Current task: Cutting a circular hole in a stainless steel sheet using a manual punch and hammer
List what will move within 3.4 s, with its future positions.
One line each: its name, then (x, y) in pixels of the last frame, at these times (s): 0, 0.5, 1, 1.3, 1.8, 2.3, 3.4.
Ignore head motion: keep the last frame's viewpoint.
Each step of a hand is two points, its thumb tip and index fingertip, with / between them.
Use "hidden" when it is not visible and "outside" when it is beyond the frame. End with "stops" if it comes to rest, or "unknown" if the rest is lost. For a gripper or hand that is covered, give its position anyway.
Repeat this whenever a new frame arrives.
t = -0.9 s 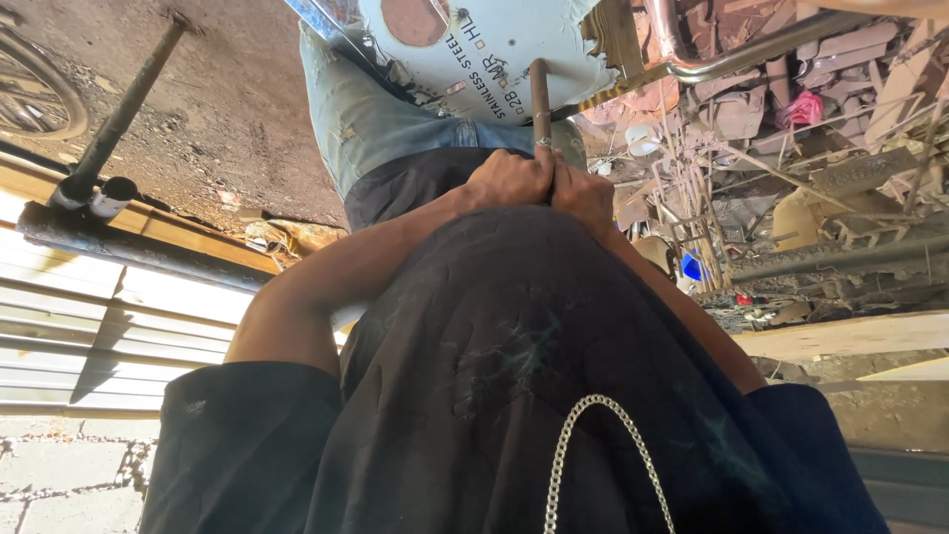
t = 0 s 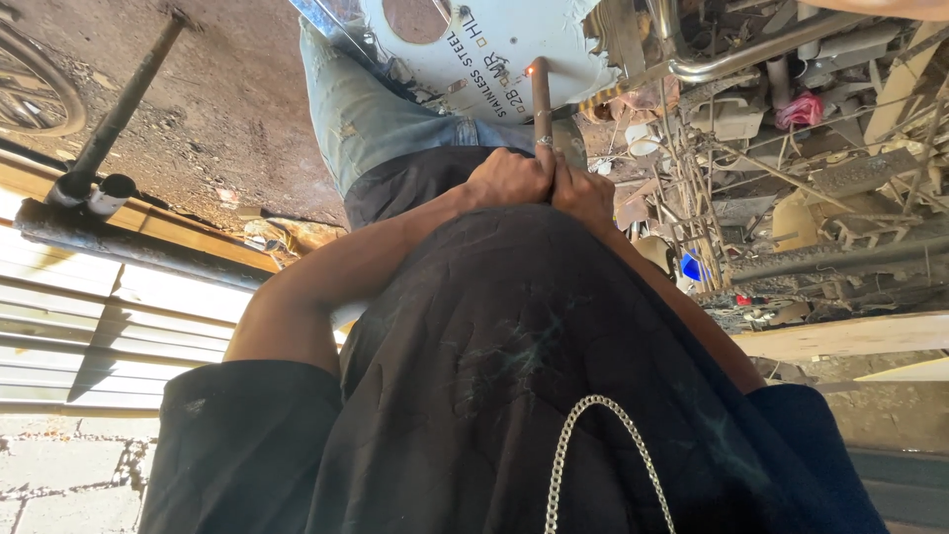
metal punch rod: (541, 117) (543, 116) (542, 118) (540, 118) (537, 124) (542, 119) (480, 227)
left hand: (531, 173)/(542, 144) (536, 175)/(543, 146) (541, 175)/(544, 146) (545, 175)/(549, 146) (563, 168)/(558, 150) (563, 163)/(560, 169) (460, 288)/(476, 242)
right hand: (561, 171)/(555, 148) (561, 175)/(556, 145) (560, 172)/(555, 148) (554, 173)/(553, 154) (550, 176)/(558, 153) (548, 175)/(569, 150) (470, 270)/(499, 245)

